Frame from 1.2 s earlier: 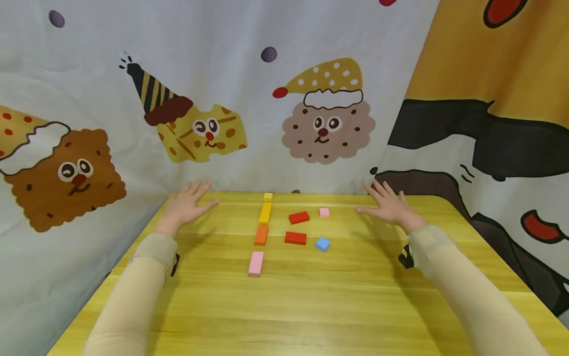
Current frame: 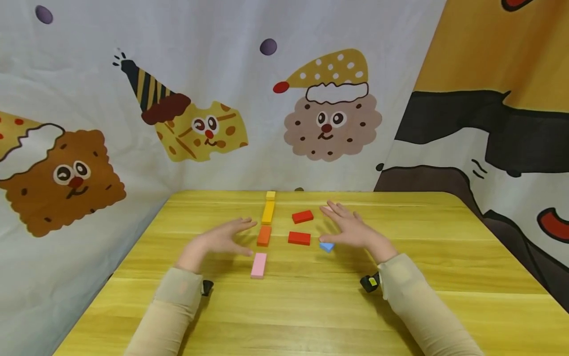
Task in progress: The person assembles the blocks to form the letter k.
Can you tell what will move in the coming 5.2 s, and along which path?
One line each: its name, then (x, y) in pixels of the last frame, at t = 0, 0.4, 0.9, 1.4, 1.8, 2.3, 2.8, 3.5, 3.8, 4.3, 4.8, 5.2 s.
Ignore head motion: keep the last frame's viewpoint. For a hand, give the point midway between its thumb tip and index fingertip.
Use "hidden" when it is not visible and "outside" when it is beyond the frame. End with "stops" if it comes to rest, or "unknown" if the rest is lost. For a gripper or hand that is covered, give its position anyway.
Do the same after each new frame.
left hand: (256, 238) (263, 244) stops
right hand: (322, 223) (320, 230) (319, 232) (304, 217) (297, 216) (286, 222) (278, 214) (272, 218) (272, 219) (272, 221) stops

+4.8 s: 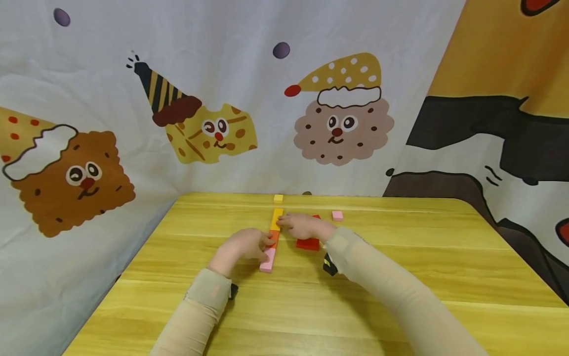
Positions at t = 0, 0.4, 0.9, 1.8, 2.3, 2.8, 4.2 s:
right hand: (281, 226) (281, 229) (281, 229) (285, 211) (287, 205) (282, 203) (283, 208)

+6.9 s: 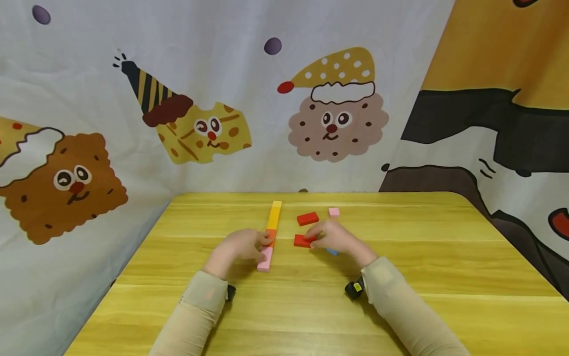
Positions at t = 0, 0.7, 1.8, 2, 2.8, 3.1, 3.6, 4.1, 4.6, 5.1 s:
long red block: (305, 241) (304, 243) (293, 247) (293, 247) (290, 250) stops
right hand: (308, 243) (307, 246) (297, 252) (297, 252) (294, 255) (292, 255) (290, 255) (290, 252) (306, 219) (313, 218)

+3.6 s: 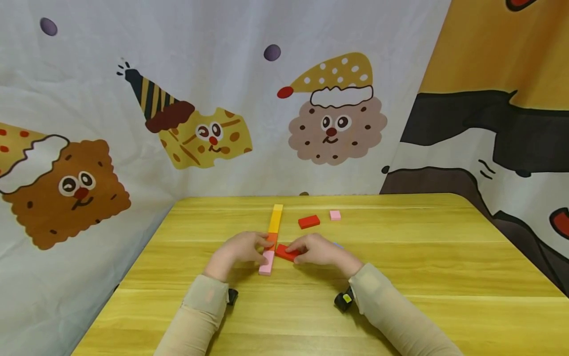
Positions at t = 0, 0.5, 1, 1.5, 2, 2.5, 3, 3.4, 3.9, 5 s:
long red block: (309, 222) (309, 222) (308, 222) (309, 222) (309, 223) (309, 222) (304, 226) (296, 231) (290, 234) (288, 235)
right hand: (291, 258) (291, 255) (307, 221) (314, 220) (314, 223) (314, 222) (309, 226) (302, 231) (296, 235) (292, 239)

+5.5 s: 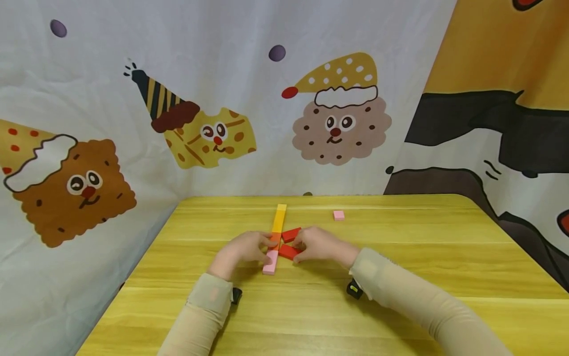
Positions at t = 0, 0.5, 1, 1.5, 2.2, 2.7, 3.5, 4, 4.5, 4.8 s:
small pink block: (339, 215) (339, 215) (339, 215) (339, 215) (339, 215) (339, 216) (326, 222) (312, 228) (308, 231) (308, 231)
right hand: (294, 256) (294, 259) (295, 261) (296, 249) (333, 213) (342, 215) (330, 223) (315, 230) (311, 232) (311, 232)

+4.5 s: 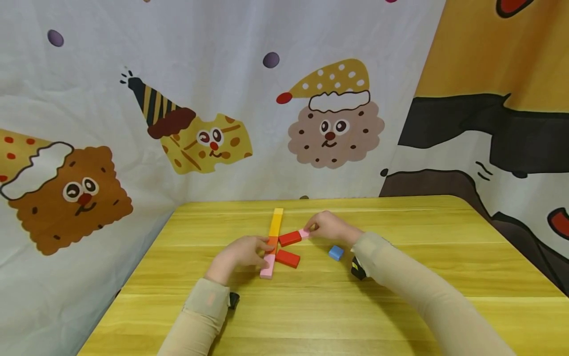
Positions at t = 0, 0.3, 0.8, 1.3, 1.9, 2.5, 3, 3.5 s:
small blue block: (336, 253) (336, 253) (336, 253) (336, 253) (336, 253) (332, 255) (315, 262) (304, 263)
right hand: (308, 234) (307, 235) (307, 235) (320, 237) (332, 251) (333, 256) (315, 266) (306, 268)

